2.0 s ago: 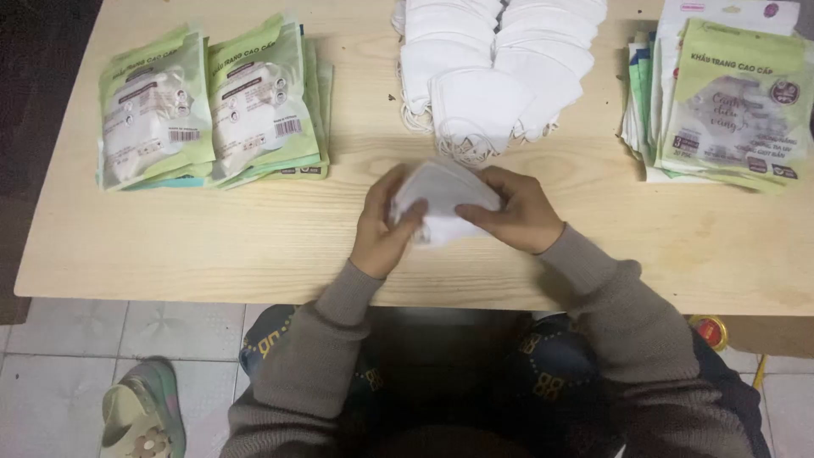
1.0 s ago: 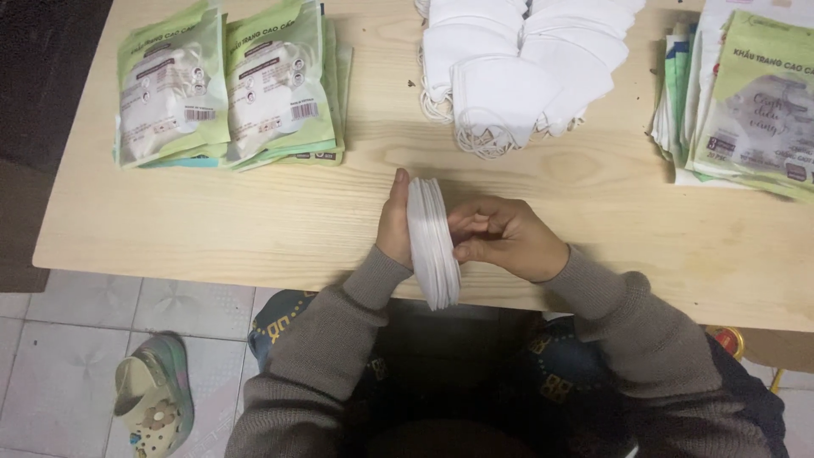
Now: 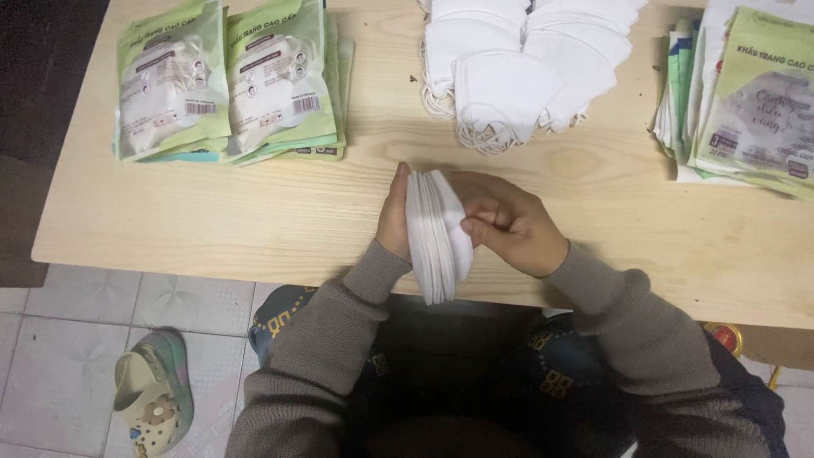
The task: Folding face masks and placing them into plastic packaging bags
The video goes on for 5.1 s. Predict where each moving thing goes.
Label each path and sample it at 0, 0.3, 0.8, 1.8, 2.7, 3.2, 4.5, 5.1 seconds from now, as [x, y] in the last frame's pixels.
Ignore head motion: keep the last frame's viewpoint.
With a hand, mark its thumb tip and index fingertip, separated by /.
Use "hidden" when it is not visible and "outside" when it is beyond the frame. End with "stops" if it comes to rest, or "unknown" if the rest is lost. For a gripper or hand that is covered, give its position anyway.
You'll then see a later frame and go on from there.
right hand: [458, 223]/[452, 199] [463, 223]/[443, 205] [456, 239]/[449, 216] [458, 224]/[452, 191] [458, 229]/[446, 207] [469, 222]/[451, 197] [465, 218]/[455, 189] [459, 235]/[451, 205]

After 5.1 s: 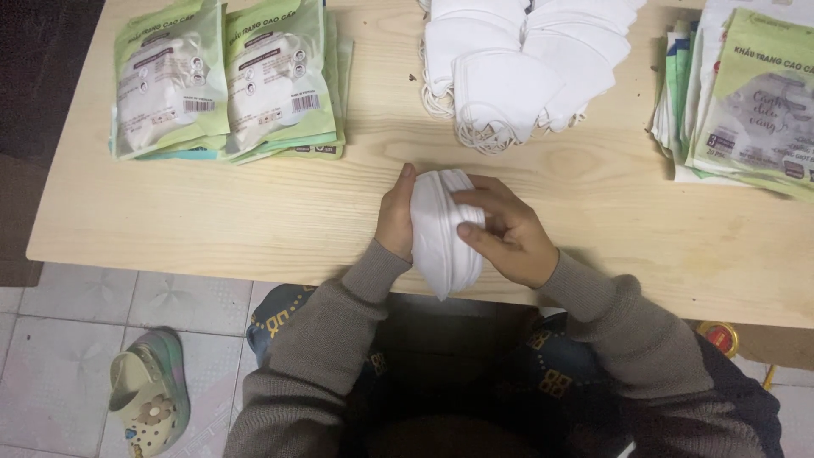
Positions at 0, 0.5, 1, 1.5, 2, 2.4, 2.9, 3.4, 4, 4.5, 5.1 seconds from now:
stack of white face masks: [445, 232] [448, 233] [448, 231] [449, 228] [558, 99] [456, 173] [459, 198] [346, 142] [357, 146] [376, 157] [386, 157]
green plastic mask bag: [761, 102] [761, 102] [761, 102] [761, 102] [761, 102] [761, 102] [761, 102] [761, 102] [761, 102] [801, 101] [792, 100]
white face mask: hidden hidden hidden hidden [469, 176] [469, 176] [469, 176] [466, 172] [504, 138] [499, 95] [499, 95]
left hand: [409, 167]/[433, 170] [414, 170]/[436, 173] [413, 167]/[435, 171] [412, 160]/[421, 161] [410, 165]/[390, 145] [466, 197]/[455, 150] [458, 207]/[450, 171] [363, 159]/[359, 127] [370, 171]/[366, 135] [382, 184]/[392, 149] [394, 184]/[404, 171]
right hand: [460, 231]/[452, 201] [461, 228]/[454, 203] [467, 219]/[454, 200] [453, 230]/[471, 159] [582, 136]/[626, 111] [488, 196]/[504, 159] [454, 228]/[488, 140] [479, 184]/[511, 138] [534, 130]/[538, 121] [716, 149]/[734, 112] [739, 179]/[738, 153]

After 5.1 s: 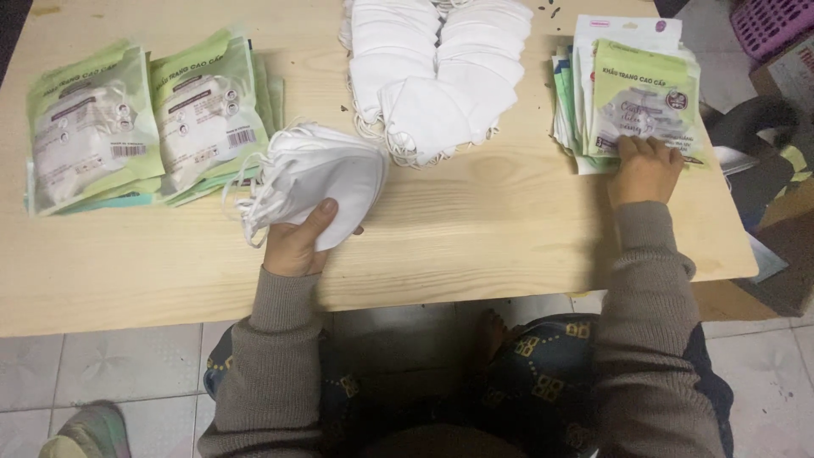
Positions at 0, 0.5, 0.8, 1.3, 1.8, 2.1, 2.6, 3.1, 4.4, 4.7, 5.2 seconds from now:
stack of white face masks: [324, 181] [324, 182] [304, 178] [334, 180] [466, 190] [486, 169] [481, 176] [477, 178] [429, 220] [420, 224] [414, 236]
green plastic mask bag: [644, 102] [637, 111] [521, 140] [363, 252] [347, 241] [350, 233] [349, 242] [338, 234] [337, 232] [334, 241] [325, 248]
left hand: [335, 204]/[343, 192] [334, 206]/[315, 162] [320, 202]/[309, 172] [339, 205]/[327, 161] [387, 234]/[381, 206] [438, 248]/[403, 197] [428, 259]/[406, 205] [396, 246]/[395, 209] [387, 229]/[383, 210] stops
right hand: [624, 167]/[619, 147] [624, 155]/[631, 147] [493, 186]/[499, 178] [396, 164]/[369, 171] [482, 190]/[481, 174] [486, 179]/[492, 148] [483, 184]/[487, 155] [483, 189]/[487, 162] [439, 230]/[434, 207] [422, 233]/[419, 212] [403, 239]/[404, 228]

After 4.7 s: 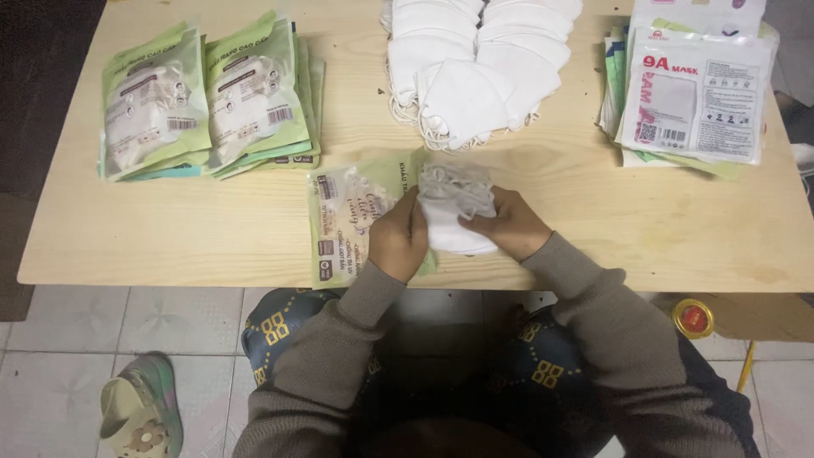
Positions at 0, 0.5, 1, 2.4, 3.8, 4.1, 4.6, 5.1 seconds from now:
stack of white face masks: [455, 210] [449, 222] [448, 231] [417, 210] [433, 211] [433, 218] [443, 230] [431, 226]
green plastic mask bag: [369, 220] [360, 226] [372, 230] [429, 214] [440, 215] [442, 222] [430, 194] [422, 196]
left hand: [416, 210]/[416, 188] [420, 214]/[421, 188] [427, 220]/[430, 193] [482, 266]/[458, 209] [486, 294]/[482, 242] [482, 284]/[481, 258] [343, 189]/[365, 175] [339, 168]/[359, 162]
right hand: [456, 219]/[455, 198] [437, 224]/[439, 213] [439, 237]/[431, 213] [495, 194]/[498, 198] [499, 220]/[480, 214] [544, 184]/[511, 170] [486, 207]/[474, 186] [474, 225]/[464, 180]

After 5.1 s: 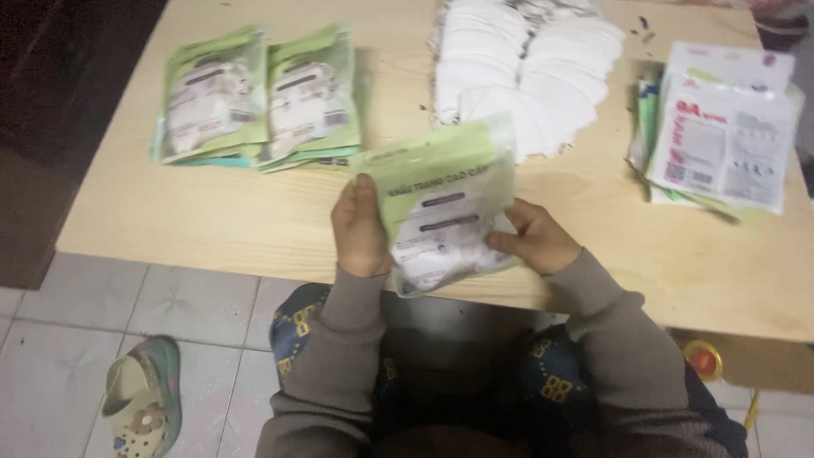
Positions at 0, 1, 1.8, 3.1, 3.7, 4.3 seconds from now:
stack of white face masks: [445, 235] [262, 104] [262, 104] [262, 104] hidden hidden
green plastic mask bag: [439, 206] [272, 92] stops
white face mask: [493, 102] [493, 102] [448, 105] [407, 184] [378, 171] hidden
white face mask: hidden hidden hidden [468, 125] [459, 153] [427, 186]
left hand: [362, 176]/[381, 171] [327, 153]/[322, 138] [378, 158]/[384, 150] [400, 177]/[407, 173] [377, 166]/[391, 161] [388, 168]/[402, 161]
right hand: [487, 236]/[479, 193] [445, 61]/[454, 45] [486, 134]/[499, 109] [504, 123]/[513, 107] [486, 128]/[488, 116] [454, 161]/[455, 154]

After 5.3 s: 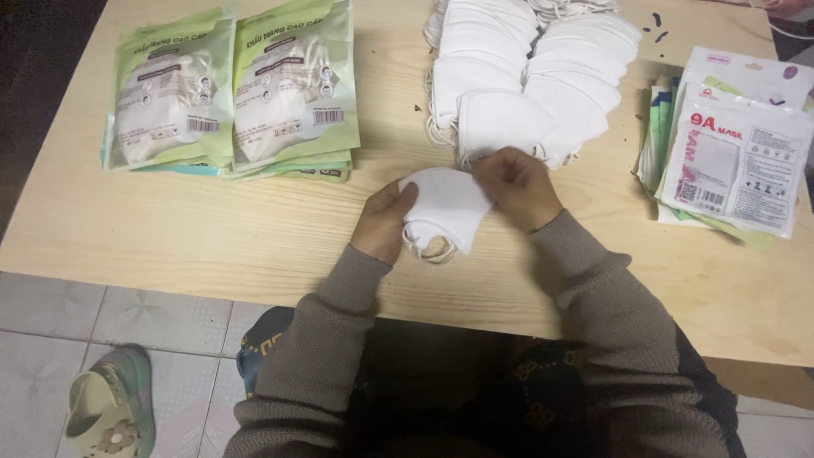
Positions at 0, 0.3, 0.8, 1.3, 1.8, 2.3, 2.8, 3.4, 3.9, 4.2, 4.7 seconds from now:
white face mask: [446, 206] [445, 210] [441, 208] [413, 202] hidden hidden hidden hidden hidden hidden hidden
white face mask: [496, 121] [499, 125] [496, 136] [469, 194] [450, 210] [451, 213] [448, 211] [420, 204] hidden hidden hidden
white face mask: hidden hidden hidden [495, 125] [495, 125] [497, 133] [500, 127] [466, 188] [455, 203] [460, 194] [482, 183]
right hand: [481, 172]/[482, 169] [515, 142]/[544, 96] [540, 130]/[545, 129] [496, 176]/[496, 171] [476, 184]/[479, 179] [514, 155]/[543, 105] [539, 132]/[550, 122] [504, 180]/[503, 173] [480, 191]/[476, 186] [482, 187]/[480, 183] [503, 168]/[498, 164]

